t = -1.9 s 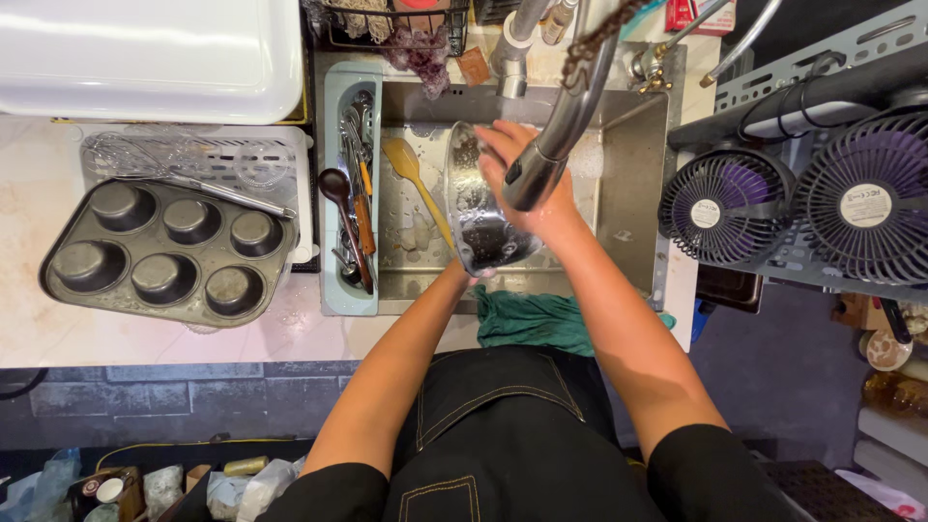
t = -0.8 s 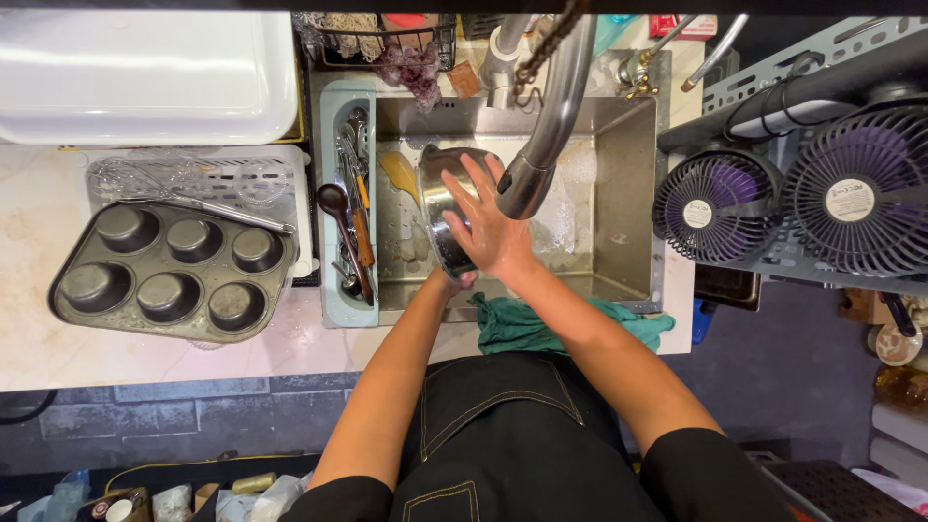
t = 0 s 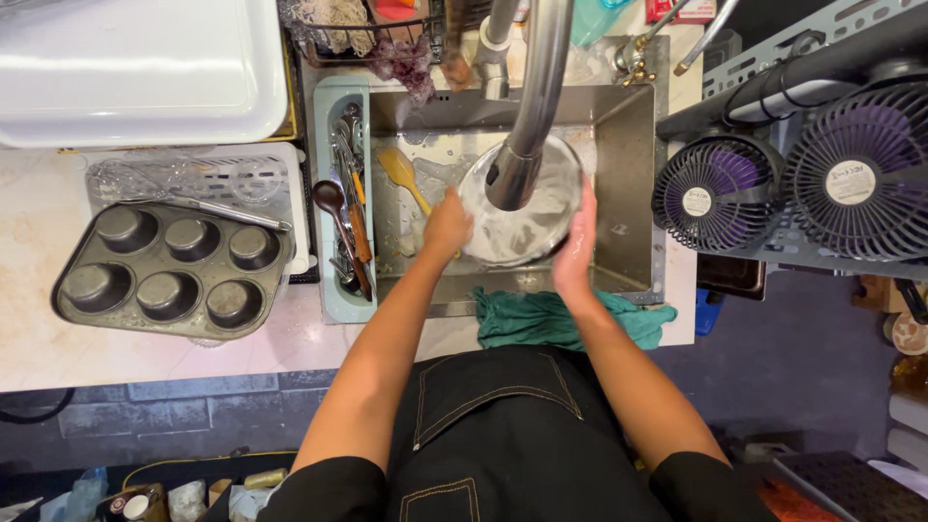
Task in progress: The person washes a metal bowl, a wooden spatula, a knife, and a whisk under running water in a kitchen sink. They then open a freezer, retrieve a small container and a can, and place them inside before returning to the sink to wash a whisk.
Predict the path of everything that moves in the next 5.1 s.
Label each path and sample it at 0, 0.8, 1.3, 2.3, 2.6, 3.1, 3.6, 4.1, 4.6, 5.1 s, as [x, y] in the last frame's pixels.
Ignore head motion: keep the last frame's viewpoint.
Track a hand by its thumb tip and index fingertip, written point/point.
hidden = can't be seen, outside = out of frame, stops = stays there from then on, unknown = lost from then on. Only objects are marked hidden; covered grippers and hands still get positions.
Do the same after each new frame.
stainless steel mixing bowl: [519, 203] [525, 205] [499, 224] [493, 197] [491, 204] [486, 210] [485, 221] [485, 206] [486, 206] [477, 202]
left hand: [468, 215]/[454, 199] [513, 185]/[504, 167] [518, 169]/[499, 167] [535, 205]/[517, 153] [522, 192]/[532, 151] [496, 198]/[481, 197] [467, 200]/[471, 196] [461, 203]/[469, 200] [463, 205]/[473, 198] [453, 205]/[461, 203]
right hand: [571, 210]/[577, 175] [541, 242]/[542, 213] [515, 244]/[520, 213] [483, 237]/[466, 227] [487, 246]/[468, 236] [534, 198]/[530, 179] [471, 175]/[472, 143] [517, 187]/[509, 164] [519, 202]/[515, 167] [507, 199]/[505, 175]

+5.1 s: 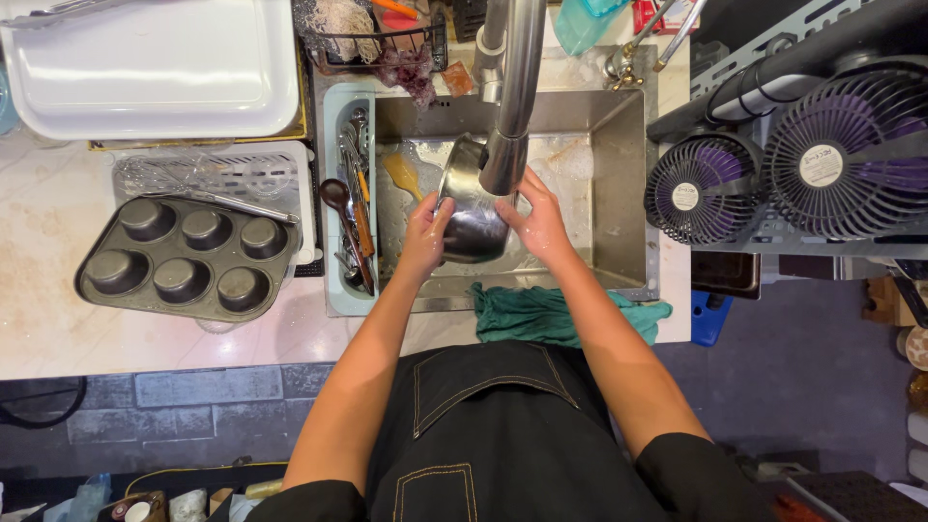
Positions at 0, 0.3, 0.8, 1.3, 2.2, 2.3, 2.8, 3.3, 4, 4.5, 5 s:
stainless steel mixing bowl: [476, 202] [482, 199] [505, 205] [488, 196] [488, 185] [491, 191] [460, 205] [468, 237] [546, 196] [489, 196] [488, 210]
left hand: [452, 204]/[461, 203] [459, 197]/[469, 198] [497, 167]/[483, 160] [528, 180]/[511, 158] [541, 200]/[536, 170] [550, 196]/[544, 164] [488, 176]/[457, 138] [408, 236]/[419, 230] [486, 198]/[490, 183] [480, 211]/[462, 158] [545, 199]/[516, 154]
right hand: [503, 197]/[501, 175] [484, 186]/[486, 160] [484, 217]/[484, 186] [535, 178]/[532, 158] [523, 223]/[501, 230] [506, 235]/[482, 234] [494, 248]/[474, 248] [515, 257]/[518, 238] [547, 262]/[607, 241] [502, 251]/[503, 245] [492, 266]/[503, 274]

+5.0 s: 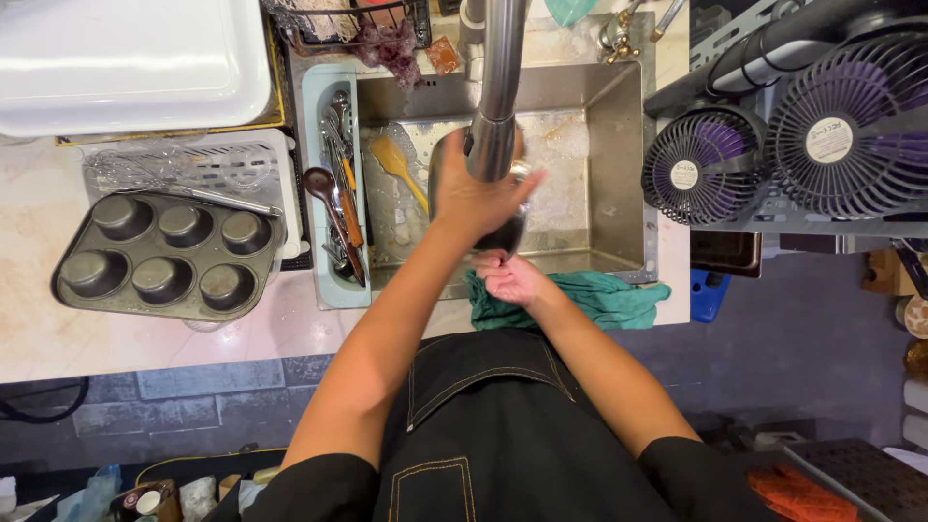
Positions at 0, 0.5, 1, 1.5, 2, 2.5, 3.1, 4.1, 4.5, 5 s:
stainless steel mixing bowl: [478, 193] [456, 211] [465, 220] [496, 204] [469, 202] [454, 216] [453, 223] [434, 195] [422, 193] [400, 179]
pull-out faucet spray head: [490, 146] [490, 146] [490, 146] [490, 146] [490, 146] [454, 142] [455, 147] [476, 193] [478, 174] [475, 147]
left hand: [536, 180]/[505, 134] [410, 224]/[393, 210] [422, 237]/[409, 213] [447, 226]/[436, 188] [440, 225]/[410, 184] [435, 235]/[396, 203] [418, 240]/[397, 223] [426, 233]/[375, 190] [433, 242]/[381, 188] [422, 237]/[369, 174]
right hand: [486, 250]/[497, 258] [496, 250]/[511, 238] [447, 150]/[449, 169] [462, 175]/[447, 169] [507, 130]/[507, 99] [425, 157]/[449, 129] [431, 158]/[462, 121] [459, 219]/[477, 172] [447, 186]/[475, 154] [443, 151]/[485, 127]

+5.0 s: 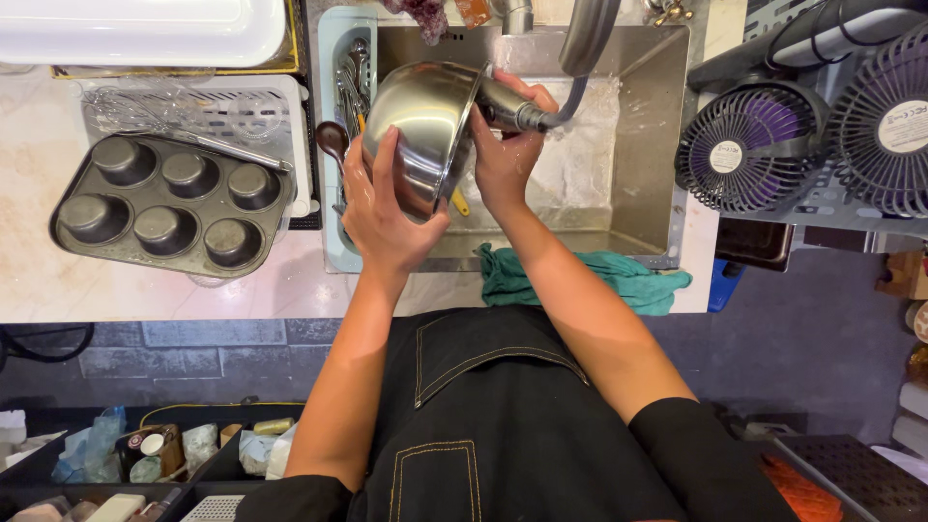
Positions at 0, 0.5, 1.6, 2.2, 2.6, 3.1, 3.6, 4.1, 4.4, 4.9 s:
stainless steel mixing bowl: [422, 138] [404, 138] [477, 164] [498, 183] [502, 180] [539, 177] [525, 176] [484, 161] [509, 151] [499, 142]
pull-out faucet spray head: [506, 107] [490, 103] [529, 109] stops
left hand: [440, 203]/[389, 130] [422, 197]/[362, 126] [431, 192]/[414, 161] [442, 203]/[436, 174] [447, 197]/[448, 175] [474, 187]/[481, 171] [465, 184]/[461, 159] [513, 138]/[487, 96] [593, 138]/[574, 114] [456, 134]/[435, 141]
right hand: [468, 111]/[516, 87] [444, 110]/[494, 85] [492, 154]/[504, 104] [484, 165]/[464, 109] [483, 175]/[466, 111] [508, 178]/[484, 109] [533, 158]/[524, 110] [506, 208]/[511, 179] [507, 199]/[494, 192] [511, 190]/[550, 148]

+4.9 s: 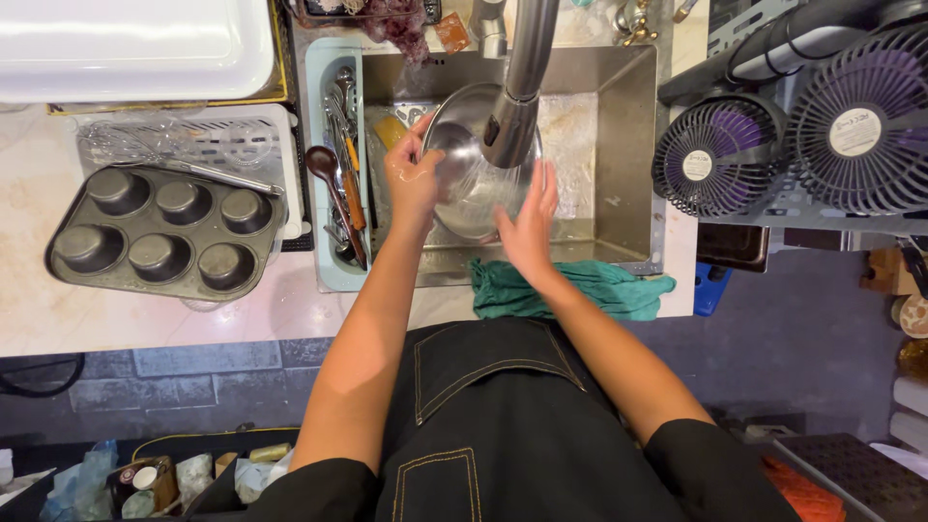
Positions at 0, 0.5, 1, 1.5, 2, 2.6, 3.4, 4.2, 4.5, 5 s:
stainless steel mixing bowl: [481, 162] [482, 169] [485, 179] [489, 165] [494, 176] [498, 179] [464, 130] [545, 148] [471, 176] [476, 211]
left hand: [440, 156]/[421, 164] [449, 165]/[424, 176] [455, 157]/[433, 164] [454, 151]/[443, 161] [446, 167]/[429, 184] [449, 163]/[431, 179] [528, 162]/[522, 123] [507, 157]/[495, 138] [503, 159]/[489, 132] [411, 201]/[413, 193]
right hand: [496, 208]/[531, 166] [477, 223]/[474, 198] [487, 133]/[470, 127] [448, 223]/[445, 207] [474, 216]/[472, 208] [462, 185]/[464, 161] [524, 197]/[555, 157] [530, 204]/[524, 204] [497, 224]/[482, 232] [526, 219]/[534, 197]

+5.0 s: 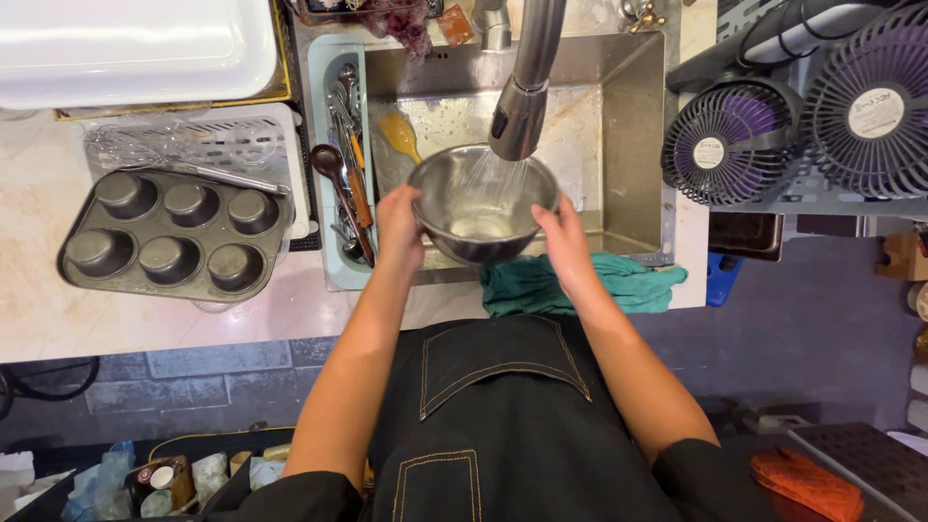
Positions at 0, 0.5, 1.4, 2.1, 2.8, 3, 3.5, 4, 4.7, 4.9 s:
stainless steel mixing bowl: [483, 203] [536, 186] [480, 177] [522, 167] [518, 194] [541, 176] [509, 197] [561, 162] [502, 181] [507, 177]
left hand: [417, 195]/[419, 186] [483, 226]/[471, 182] [456, 120]/[455, 148] [438, 145]/[459, 164] [482, 136]/[480, 164] [460, 143]/[477, 170] [484, 143]/[477, 159] [482, 113]/[496, 148] [498, 138]/[485, 158] [471, 136]/[476, 167]
right hand: [535, 210]/[541, 187] [586, 229]/[616, 164] [469, 128]/[489, 152] [559, 152]/[542, 171] [575, 142]/[566, 154] [534, 175]/[526, 187] [546, 151]/[550, 156] [555, 164]/[542, 174] [530, 127]/[532, 129] [487, 151]/[494, 141]

